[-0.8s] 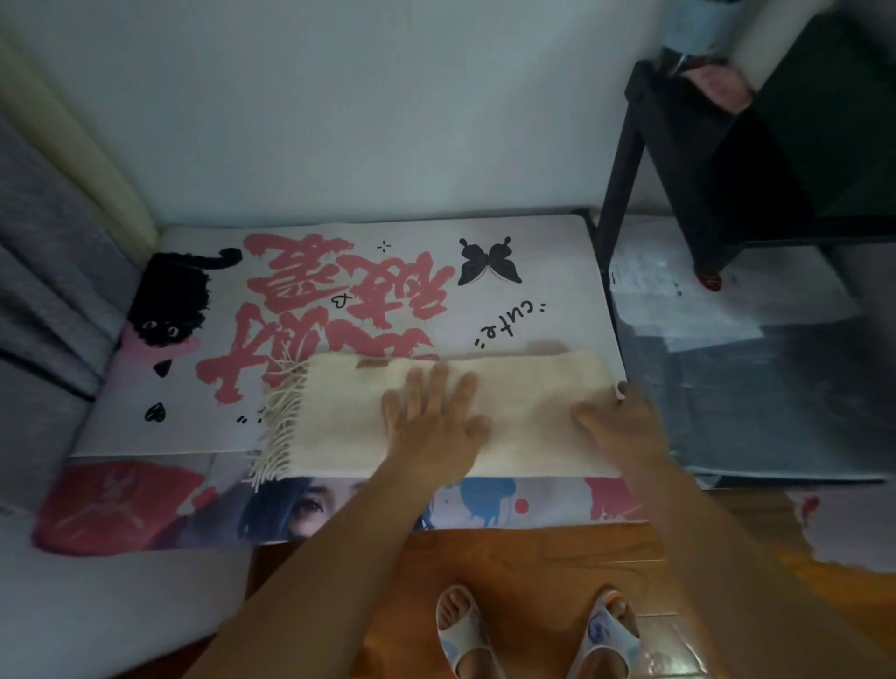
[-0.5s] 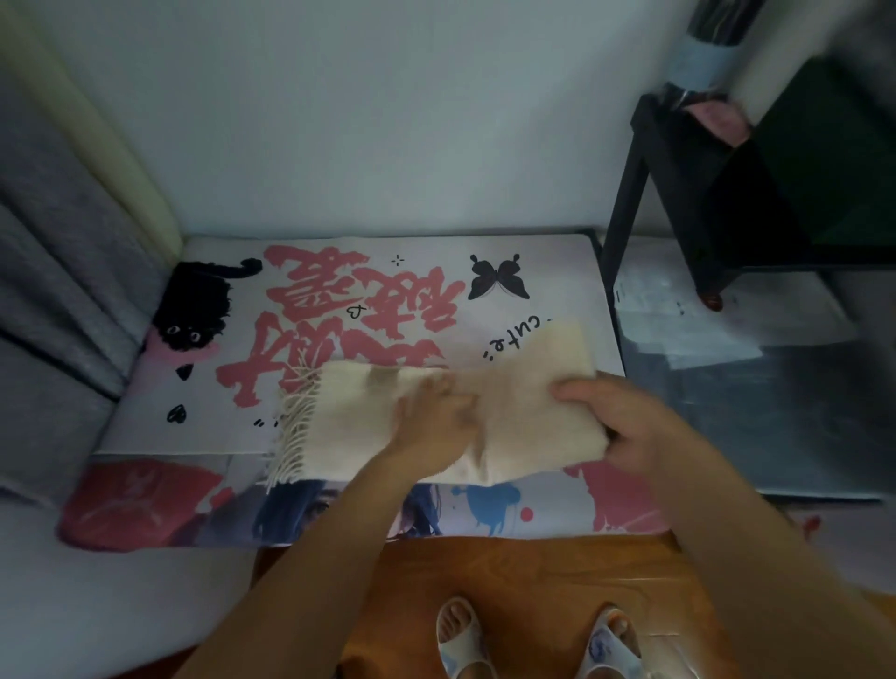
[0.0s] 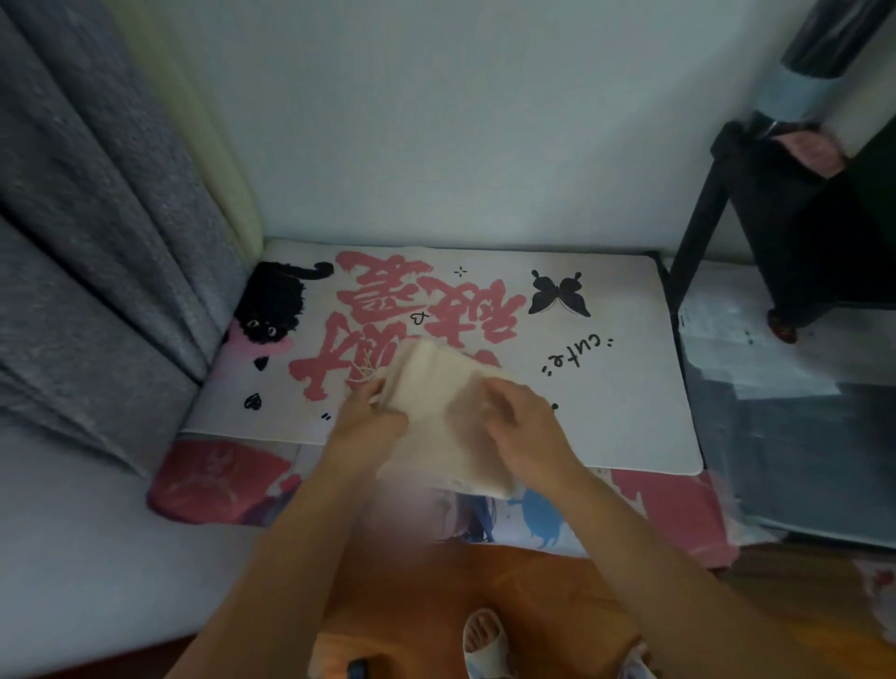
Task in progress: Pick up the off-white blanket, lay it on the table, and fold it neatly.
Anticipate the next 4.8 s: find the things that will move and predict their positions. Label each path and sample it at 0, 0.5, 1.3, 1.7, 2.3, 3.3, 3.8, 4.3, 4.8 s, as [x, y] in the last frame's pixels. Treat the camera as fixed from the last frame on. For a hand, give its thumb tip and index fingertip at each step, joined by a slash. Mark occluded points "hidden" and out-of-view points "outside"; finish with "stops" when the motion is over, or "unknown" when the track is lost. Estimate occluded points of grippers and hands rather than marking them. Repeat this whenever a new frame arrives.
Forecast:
off-white fringed blanket: [441, 417] [425, 414] [429, 420] [442, 419] [504, 413] [524, 463] hidden hidden outside
left hand: [402, 427]/[392, 382] [425, 413]/[426, 366] [424, 405]/[402, 363] [438, 416]/[424, 367] [512, 448]/[504, 432] [508, 457]/[492, 455] unknown
right hand: [489, 410]/[480, 386] [449, 427]/[452, 397] [457, 432]/[501, 417] [458, 434]/[471, 437] [532, 496]/[535, 421] [511, 541]/[540, 447] unknown

